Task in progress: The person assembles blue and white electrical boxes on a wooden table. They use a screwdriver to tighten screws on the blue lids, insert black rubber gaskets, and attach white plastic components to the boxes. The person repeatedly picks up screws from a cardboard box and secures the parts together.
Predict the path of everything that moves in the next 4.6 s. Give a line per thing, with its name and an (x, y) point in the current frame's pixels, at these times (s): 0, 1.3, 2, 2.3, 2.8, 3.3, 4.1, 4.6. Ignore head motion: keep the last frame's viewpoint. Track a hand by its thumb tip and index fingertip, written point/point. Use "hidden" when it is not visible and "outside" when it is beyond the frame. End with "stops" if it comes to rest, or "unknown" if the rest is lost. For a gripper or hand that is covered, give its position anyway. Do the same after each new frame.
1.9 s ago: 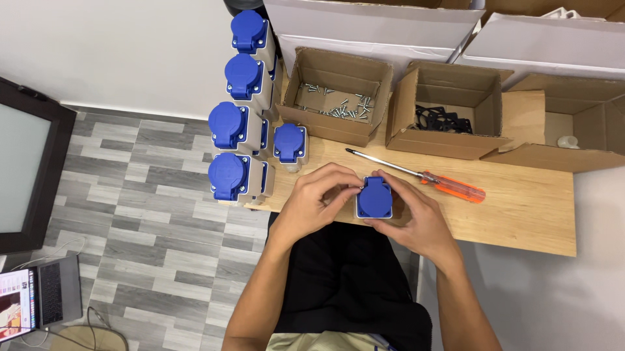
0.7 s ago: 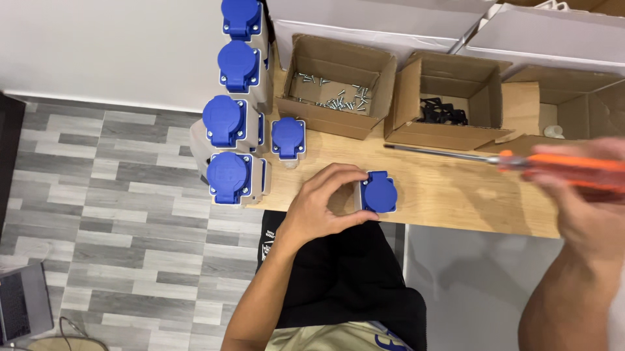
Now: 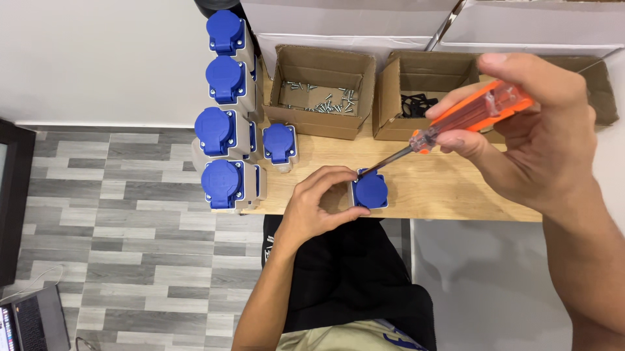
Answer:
orange-handled screwdriver: (425, 139) (387, 148) (395, 144) (381, 151) (379, 151) (371, 141) (373, 156) (380, 141)
right hand: (443, 138)/(493, 71) (375, 151)/(380, 107) (364, 149)/(436, 103) (408, 135)/(359, 110) (392, 151)/(354, 121) (354, 149)/(360, 112) (387, 146)/(334, 109) (354, 148)/(399, 120)

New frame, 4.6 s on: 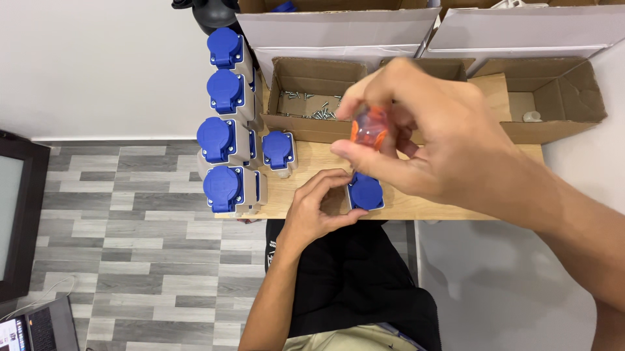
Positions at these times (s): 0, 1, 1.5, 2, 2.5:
orange-handled screwdriver: (364, 142) (360, 161) (362, 161) (362, 159) (370, 153)
right hand: (341, 150)/(380, 122) (374, 144)/(342, 139) (378, 150)/(327, 117) (357, 148)/(329, 106) (340, 155)/(377, 120)

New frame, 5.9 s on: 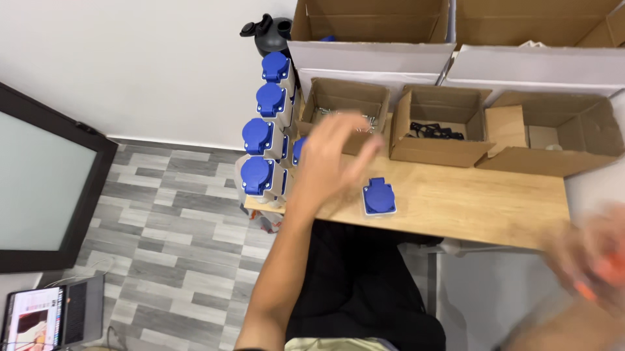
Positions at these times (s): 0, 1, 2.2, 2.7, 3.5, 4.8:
white electrical box with blue lid: (379, 199) (379, 199) (379, 199) (379, 199) (379, 199) (388, 184)
orange-handled screwdriver: (589, 289) (503, 245) (442, 235) stops
small silver screw: hidden hidden (358, 223) (352, 201) (387, 197) (388, 199)
left hand: (379, 141)/(371, 130) (350, 115)/(362, 116) (358, 225)/(359, 222) (353, 203)/(353, 200) (380, 199)/(388, 195) (388, 202)/(384, 195)
right hand: (596, 228)/(582, 240) (516, 185)/(503, 217) (432, 180)/(427, 210) (424, 185)/(419, 209) (437, 187)/(431, 210) (441, 187)/(431, 211)

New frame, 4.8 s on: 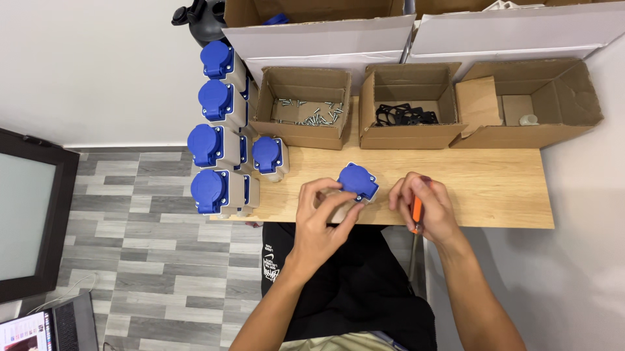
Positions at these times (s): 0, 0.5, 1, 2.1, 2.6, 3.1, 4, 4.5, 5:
white electrical box with blue lid: (357, 182) (347, 185) (343, 184) (345, 183) stops
orange-handled screwdriver: (416, 229) (483, 207) (404, 173) (357, 176) (359, 186) (357, 184) (371, 181) (372, 179) (366, 181)
right hand: (416, 177)/(407, 203) (587, 171)/(524, 176) (484, 150)/(450, 144) (384, 176)/(381, 138) (409, 175)/(381, 152) (410, 176)/(381, 146) (377, 181)/(433, 127) (379, 185)/(428, 132) (394, 185)/(412, 132)

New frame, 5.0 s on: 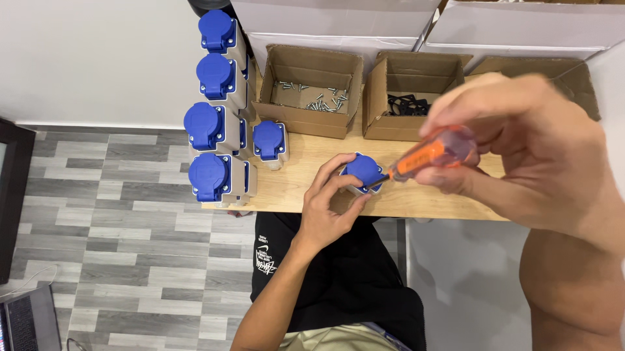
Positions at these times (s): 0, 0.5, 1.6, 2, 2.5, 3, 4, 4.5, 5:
white electrical box with blue lid: (362, 175) (363, 174) (367, 174) (383, 178) stops
orange-handled screwdriver: (401, 171) (399, 166) (426, 177) (460, 174) (493, 181) (527, 147) (506, 155) stops
small silver screw: (364, 189) (365, 190) (371, 190) (377, 190) (383, 190) (389, 190) stops
left hand: (368, 195)/(361, 183) (368, 194)/(361, 183) (374, 195)/(367, 184) (393, 198)/(385, 190) (396, 196)/(386, 187) (357, 122)/(346, 108) (319, 98)/(322, 97) stops
right hand: (431, 176)/(462, 119) (418, 174)/(427, 115) (425, 178)/(470, 149) (414, 171)/(479, 162) (454, 177)/(540, 157) (570, 173)/(547, 179) (456, 168)/(467, 151) stops

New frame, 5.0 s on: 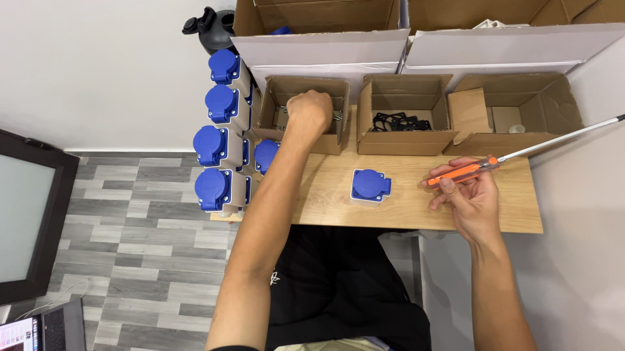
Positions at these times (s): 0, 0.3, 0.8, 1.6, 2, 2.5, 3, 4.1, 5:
orange-handled screwdriver: (490, 163) (491, 162) (491, 162) (491, 166) (489, 167) (489, 165) (484, 165) (447, 191) (400, 195)
left hand: (315, 117)/(319, 114) (315, 117)/(319, 114) (314, 114)/(319, 112) (342, 152)/(350, 148) (347, 198)/(345, 194) (351, 197)/(352, 196) (354, 200)/(354, 195) (348, 201)/(343, 199) (348, 202)/(345, 200)
right hand: (443, 176)/(453, 161) (442, 176)/(453, 161) (443, 176)/(454, 161) (443, 179)/(454, 163) (442, 180)/(450, 167) (443, 179)/(450, 167) (439, 182)/(447, 166) (514, 202)/(542, 168) (449, 217)/(468, 166)

